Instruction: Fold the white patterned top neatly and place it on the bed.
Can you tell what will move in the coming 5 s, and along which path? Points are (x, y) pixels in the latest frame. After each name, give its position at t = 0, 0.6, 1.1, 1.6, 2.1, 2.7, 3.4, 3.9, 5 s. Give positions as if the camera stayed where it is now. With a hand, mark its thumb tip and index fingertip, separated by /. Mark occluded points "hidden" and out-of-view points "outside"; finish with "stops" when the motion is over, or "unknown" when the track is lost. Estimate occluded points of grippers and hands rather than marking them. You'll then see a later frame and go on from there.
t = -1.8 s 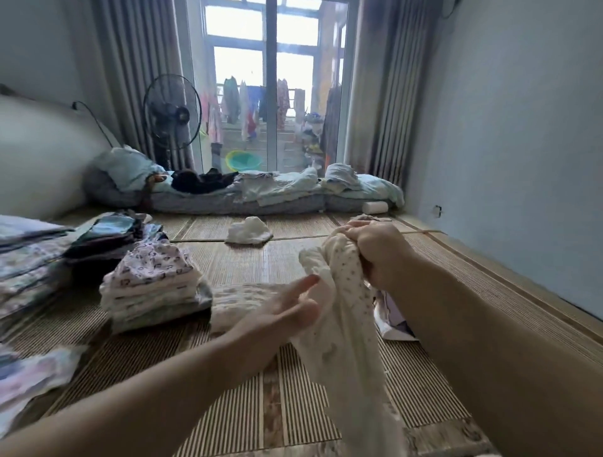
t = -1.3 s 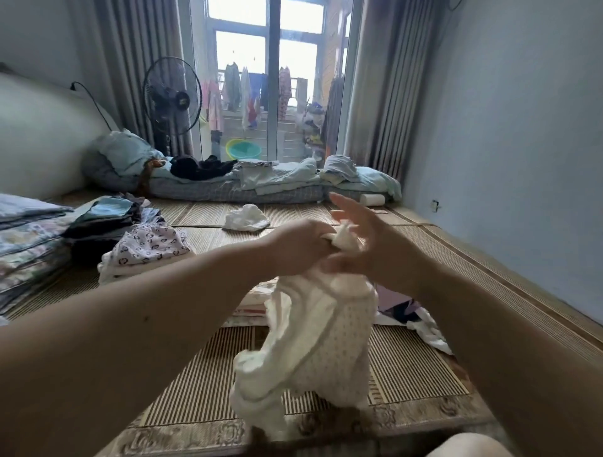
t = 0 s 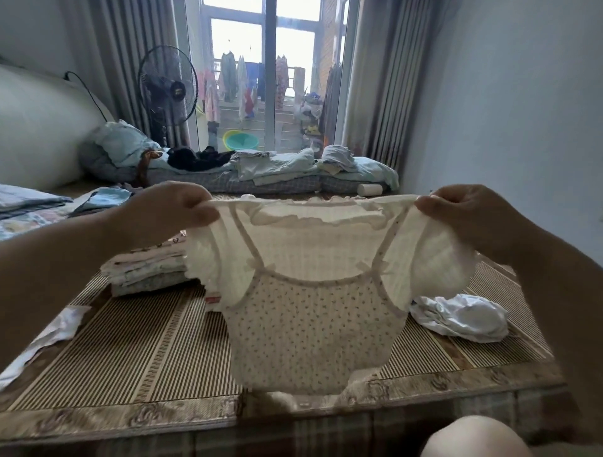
white dotted short-sleeve top: (318, 302) (305, 337) (304, 362) (305, 365) (305, 366) (302, 316) (297, 341) (323, 334) (319, 340)
left hand: (222, 213)/(210, 222) (247, 253)/(243, 257) (247, 312)/(234, 319) (282, 306)/(283, 313) (265, 320)/(257, 319) (268, 268)/(270, 267) (262, 363)/(267, 359) (314, 391)/(324, 357) (294, 308)/(285, 312)
right hand: (413, 198)/(419, 215) (364, 247)/(361, 255) (343, 303)/(358, 307) (312, 301)/(313, 308) (324, 311)/(328, 311) (342, 269)/(343, 266) (334, 345)/(335, 343) (333, 365)/(325, 342) (343, 300)/(352, 300)

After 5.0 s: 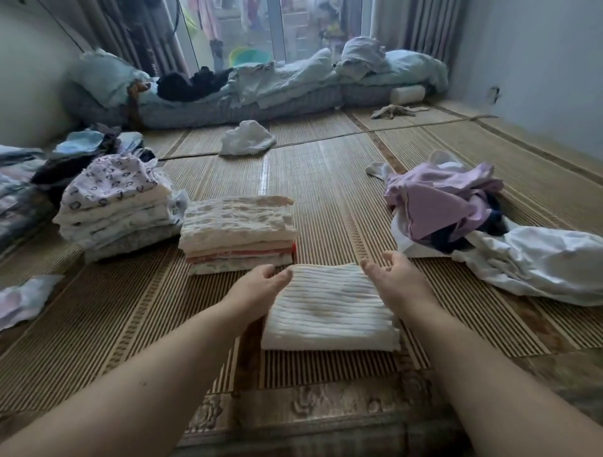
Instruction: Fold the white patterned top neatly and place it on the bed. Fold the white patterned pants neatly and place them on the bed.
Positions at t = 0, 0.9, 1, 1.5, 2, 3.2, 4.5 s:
white dotted short-sleeve top: (330, 309) (268, 212) (245, 195) (241, 218) (230, 214) stops
white patterned pants: (542, 262) (542, 262) (542, 262) (542, 262) (542, 262) (528, 212) (331, 241)
left hand: (292, 270)/(285, 271) (239, 234)/(231, 190) (216, 214)/(207, 171) (216, 235)/(219, 196) (295, 256)/(300, 209) (499, 169)/(513, 175) (325, 267)/(311, 182)
right hand: (362, 255)/(378, 251) (293, 214)/(291, 180) (264, 192)/(266, 159) (233, 228)/(260, 192) (305, 242)/(326, 193) (514, 240)/(542, 233) (355, 126)/(341, 103)

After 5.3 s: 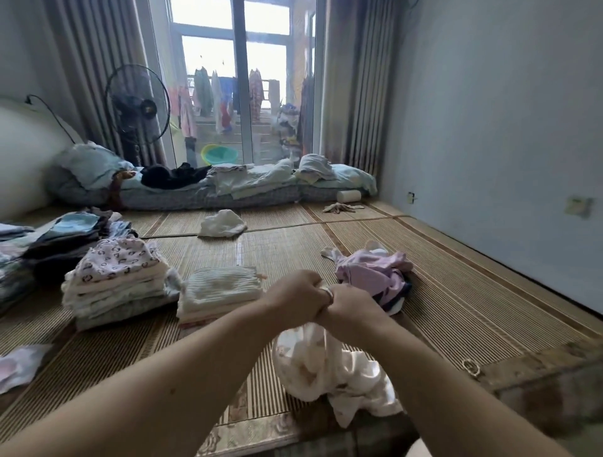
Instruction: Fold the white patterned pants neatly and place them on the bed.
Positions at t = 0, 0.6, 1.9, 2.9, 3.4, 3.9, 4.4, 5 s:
white patterned pants: (325, 367) (306, 273) (286, 258) (270, 266) (261, 278) (315, 290) (315, 223) (319, 353)
left hand: (326, 292)/(322, 299) (231, 158)/(246, 158) (221, 157)/(238, 154) (223, 175)/(216, 171) (296, 137)/(286, 151) (303, 182)/(297, 185) (310, 194)/(299, 199) (306, 419)/(308, 415)
right hand: (307, 313)/(322, 322) (370, 164)/(364, 171) (329, 145)/(312, 142) (324, 156)/(330, 147) (287, 165)/(277, 152) (333, 184)/(323, 186) (340, 193)/(333, 185) (343, 403)/(334, 397)

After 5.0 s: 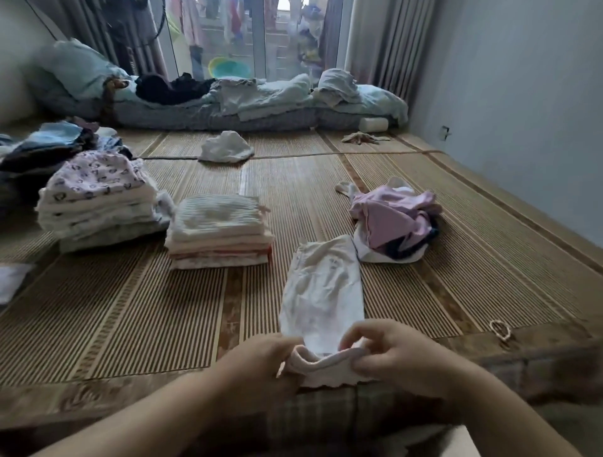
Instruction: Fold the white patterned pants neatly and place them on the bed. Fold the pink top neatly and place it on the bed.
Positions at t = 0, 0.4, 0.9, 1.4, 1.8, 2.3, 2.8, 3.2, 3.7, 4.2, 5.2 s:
white patterned pants: (323, 306) (355, 289) (344, 285) (378, 270) (356, 274) (340, 276) (159, 66) (173, 146) (151, 184) stops
pink top with navy collar: (396, 219) (396, 219) (396, 219) (396, 219) (396, 219) (396, 219) (396, 219) (396, 219) (396, 219) (396, 219) (367, 202)
left hand: (301, 376)/(305, 374) (310, 289)/(305, 261) (291, 338)/(307, 319) (310, 259)/(308, 271) (315, 291)/(298, 297) (294, 311)/(306, 272) (231, 205)/(229, 177) (194, 215)/(196, 196) (235, 215)/(237, 180) (383, 252)/(380, 210) (364, 90)/(370, 69)
right hand: (348, 368)/(337, 359) (354, 292)/(356, 268) (349, 332)/(339, 326) (353, 254)/(345, 269) (336, 289)/(358, 285) (356, 295)/(343, 277) (279, 183)/(274, 158) (236, 202)/(229, 205) (257, 210)/(266, 180) (390, 250)/(394, 227) (440, 166)/(435, 175)

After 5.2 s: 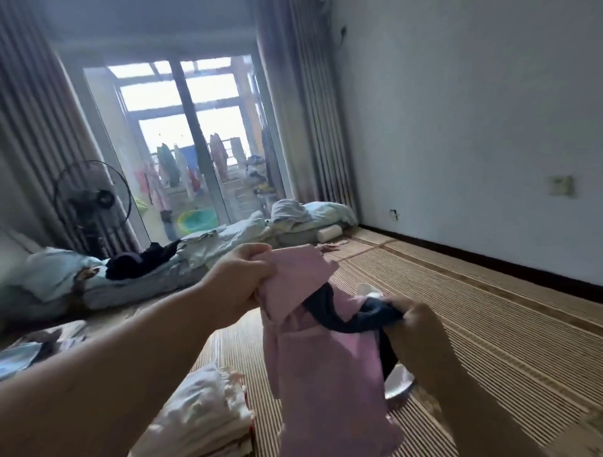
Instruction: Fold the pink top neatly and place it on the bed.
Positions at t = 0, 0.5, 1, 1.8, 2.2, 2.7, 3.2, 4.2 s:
pink top with navy collar: (325, 353) (337, 428) (311, 445) outside outside (298, 373) (348, 417) (365, 416)
left hand: (277, 272)/(278, 250) (296, 351)/(293, 311) (248, 344)/(270, 332) (239, 432)/(254, 424) (201, 427)/(205, 425) (163, 265)/(151, 287) (142, 344)/(192, 299) (314, 359)/(302, 358)
right hand: (367, 315)/(368, 322) (274, 305)/(284, 317) (272, 339)/(275, 329) (311, 419)/(312, 447) (365, 406)/(365, 430) (330, 202)/(333, 221) (388, 238)/(420, 249) (359, 330)/(385, 328)

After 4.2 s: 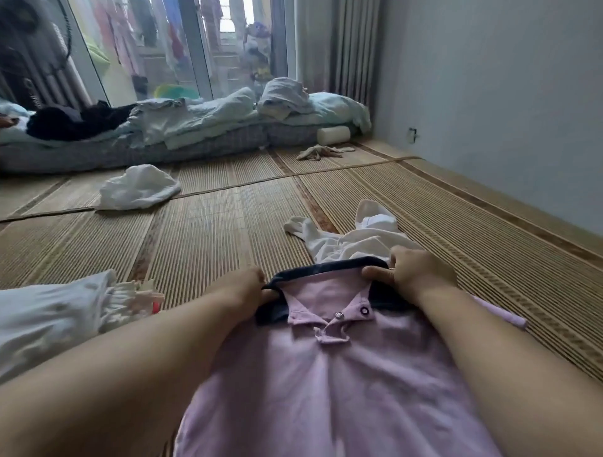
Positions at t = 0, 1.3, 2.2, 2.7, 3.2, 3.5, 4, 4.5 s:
pink top with navy collar: (334, 372) (346, 413) outside outside outside outside outside outside
left hand: (279, 292)/(262, 287) (272, 298)/(268, 293) outside outside outside outside outside outside
right hand: (360, 268)/(396, 270) (397, 282)/(412, 264) outside outside/(426, 444) unknown

